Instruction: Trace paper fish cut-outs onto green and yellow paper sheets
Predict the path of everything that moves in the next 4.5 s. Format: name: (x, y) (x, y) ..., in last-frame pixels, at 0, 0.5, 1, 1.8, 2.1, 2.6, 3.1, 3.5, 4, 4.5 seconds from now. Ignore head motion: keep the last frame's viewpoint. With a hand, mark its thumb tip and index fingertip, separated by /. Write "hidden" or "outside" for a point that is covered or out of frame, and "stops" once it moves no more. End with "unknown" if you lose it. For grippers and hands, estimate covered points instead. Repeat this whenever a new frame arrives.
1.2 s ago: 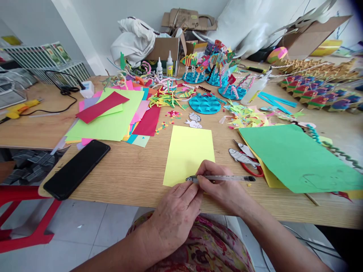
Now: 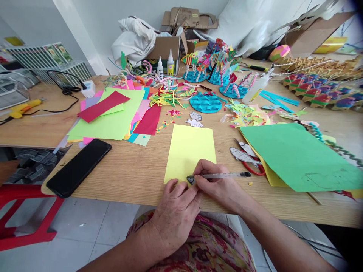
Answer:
clear pen with black cap: (221, 175) (239, 186) (233, 200) (247, 209) (246, 203) (251, 203) (242, 200) (246, 204) (239, 207) (238, 203)
white paper fish cut-out: (192, 180) (201, 181) (201, 181) (201, 181) (207, 179) (184, 135) (220, 127) (225, 132) stops
left hand: (199, 201)/(202, 194) (198, 202)/(203, 189) (177, 184)/(188, 175) (194, 195)/(206, 179) (208, 186)/(218, 182) (182, 137)/(188, 135) (216, 129)/(220, 126) (212, 131)/(220, 119) (170, 181)/(185, 158) (175, 192)/(184, 167)
right hand: (196, 177)/(198, 180) (208, 173)/(205, 174) (216, 184)/(207, 177) (228, 191)/(222, 180) (229, 186)/(222, 176) (235, 182)/(231, 171) (231, 183)/(224, 173) (232, 181)/(226, 172) (225, 195)/(221, 180) (226, 189)/(221, 177)

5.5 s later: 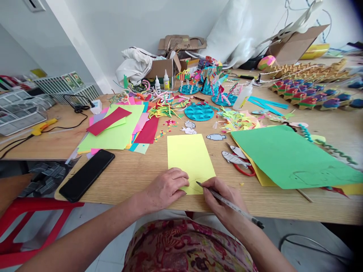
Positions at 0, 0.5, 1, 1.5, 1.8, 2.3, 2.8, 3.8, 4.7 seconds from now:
right hand: (205, 188)/(203, 191) (204, 187)/(201, 189) (205, 189)/(204, 192) (208, 193)/(207, 199) (206, 188)/(205, 192) (204, 187)/(203, 190) (209, 193)/(209, 198) (204, 187)/(202, 189) (205, 188)/(205, 193)

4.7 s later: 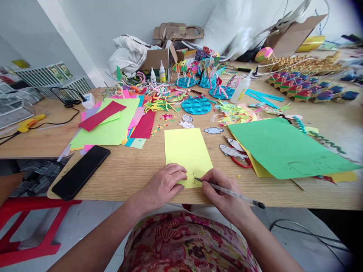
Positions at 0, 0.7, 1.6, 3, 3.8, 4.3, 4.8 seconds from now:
clear pen with black cap: (229, 192) (230, 194) (231, 193) (231, 194) (228, 195) (235, 202) (227, 196)

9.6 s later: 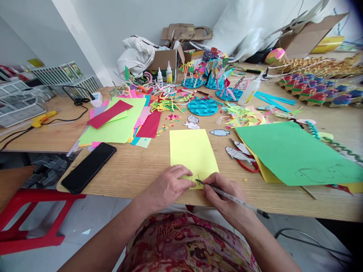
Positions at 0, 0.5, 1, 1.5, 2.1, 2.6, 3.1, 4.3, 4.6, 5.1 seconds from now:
clear pen with black cap: (231, 198) (231, 198) (231, 197) (282, 221) (259, 214) (232, 205) (230, 205) (237, 205) (239, 207) (240, 207)
left hand: (190, 186)/(196, 186) (189, 186)/(196, 186) (189, 186)/(196, 186) (186, 184)/(195, 184) (190, 184)/(198, 186) (194, 188)/(202, 187) stops
right hand: (206, 185)/(206, 189) (206, 185)/(205, 189) (206, 185)/(206, 190) (235, 192)/(233, 192) (227, 189)/(225, 190) (213, 187)/(206, 187) (212, 187)/(205, 187) (218, 186)/(211, 187) (220, 186)/(214, 186) (223, 186)/(216, 186)

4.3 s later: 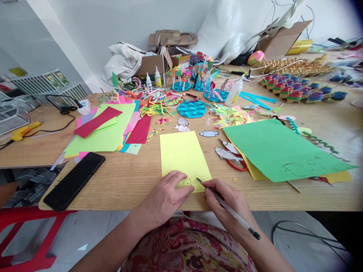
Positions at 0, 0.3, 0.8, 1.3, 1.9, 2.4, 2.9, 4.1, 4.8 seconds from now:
clear pen with black cap: (227, 207) (229, 208) (230, 208) (241, 213) (223, 199) stops

